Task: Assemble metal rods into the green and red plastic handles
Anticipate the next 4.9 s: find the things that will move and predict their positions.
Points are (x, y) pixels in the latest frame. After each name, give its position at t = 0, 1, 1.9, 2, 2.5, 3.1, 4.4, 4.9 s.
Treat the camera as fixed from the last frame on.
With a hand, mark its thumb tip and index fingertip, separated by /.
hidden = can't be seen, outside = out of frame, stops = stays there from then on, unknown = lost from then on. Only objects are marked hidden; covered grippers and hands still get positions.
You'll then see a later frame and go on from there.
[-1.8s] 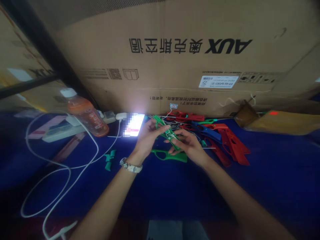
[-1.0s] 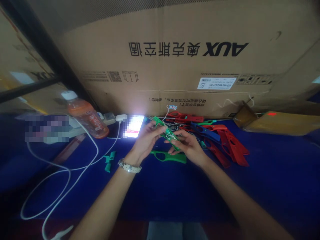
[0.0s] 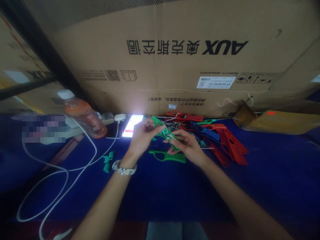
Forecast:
left hand: (165, 127)/(159, 127) (164, 133)/(166, 133) (158, 126)/(155, 123) (160, 123)/(156, 122) (161, 122)/(158, 119) (162, 122)/(159, 121) (159, 127)/(160, 127) (158, 129)/(160, 129)

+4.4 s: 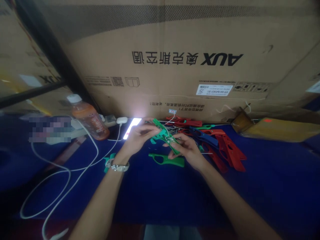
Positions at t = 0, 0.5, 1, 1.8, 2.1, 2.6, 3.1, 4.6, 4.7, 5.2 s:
left hand: (159, 132)/(160, 131) (158, 133)/(160, 133) (158, 136)/(159, 135) (159, 133)/(160, 132) (162, 135)/(159, 133) (165, 136)/(152, 126) (163, 137)/(162, 135) (162, 133)/(156, 121) (162, 132)/(160, 128) (157, 137)/(158, 135)

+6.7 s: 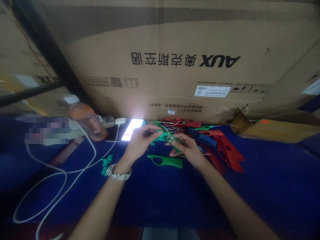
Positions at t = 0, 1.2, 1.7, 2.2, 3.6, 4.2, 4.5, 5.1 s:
left hand: (162, 133)/(162, 130) (163, 135)/(162, 138) (166, 137)/(163, 138) (166, 136)/(162, 134) (167, 134)/(163, 134) (168, 136)/(167, 138) stops
right hand: (171, 142)/(172, 140) (170, 145)/(170, 141) (170, 143)/(171, 140) (171, 143)/(172, 140) (172, 142)/(173, 141) (171, 144)/(174, 144) (170, 145)/(174, 142) (170, 144)/(176, 146)

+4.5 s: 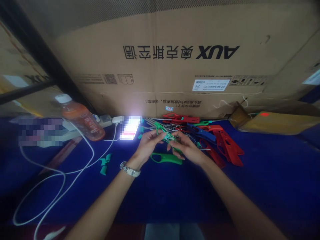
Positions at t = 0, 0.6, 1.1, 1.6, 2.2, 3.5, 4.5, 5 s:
left hand: (168, 134)/(166, 136) (165, 133)/(164, 134) (166, 136)/(165, 137) (167, 138)/(167, 140) (167, 140)/(165, 142) (157, 125)/(165, 133) (154, 122)/(156, 122) (158, 126)/(157, 124)
right hand: (168, 142)/(172, 139) (168, 141)/(174, 142) (167, 144)/(173, 148) (168, 145)/(169, 150) (167, 144)/(170, 151) (165, 145)/(166, 151) (169, 142)/(175, 149) (170, 141)/(173, 148)

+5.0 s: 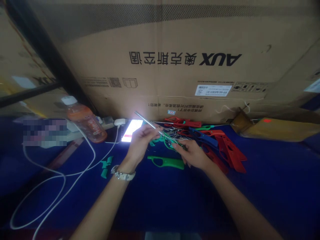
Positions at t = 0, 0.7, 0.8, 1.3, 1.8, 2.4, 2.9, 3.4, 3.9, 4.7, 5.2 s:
silver metal rod: (147, 122) (148, 122) (148, 123) (149, 123) (147, 122) (143, 122) (138, 123) (136, 122) (135, 122) (131, 122) (131, 122)
left hand: (161, 129)/(159, 127) (163, 132)/(158, 127) (163, 132)/(157, 127) (163, 131)/(161, 132) (165, 134)/(161, 130) (166, 133)/(158, 129) (163, 131)/(154, 127) (161, 128)/(153, 126) (160, 128)/(152, 126) (155, 126)/(148, 125) (155, 127)/(148, 125)
right hand: (172, 145)/(175, 152) (172, 144)/(175, 152) (172, 144)/(176, 152) (171, 144)/(174, 151) (170, 145)/(172, 151) (172, 142)/(172, 141) (181, 136)/(178, 137) (178, 141)/(177, 142) (176, 139)/(180, 142) (163, 168)/(163, 160) (168, 174)/(169, 163)

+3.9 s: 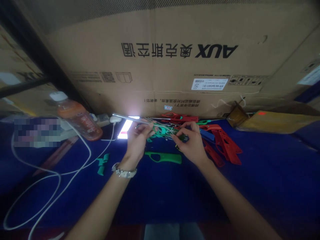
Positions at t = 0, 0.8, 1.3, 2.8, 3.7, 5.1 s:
green handle cover half: (164, 157) (163, 158) (163, 161) (165, 135) stops
right hand: (173, 135)/(177, 138) (161, 164)/(160, 156) (166, 170)/(166, 159) (173, 142)/(166, 131) (170, 140)/(166, 131) (168, 139)/(166, 129)

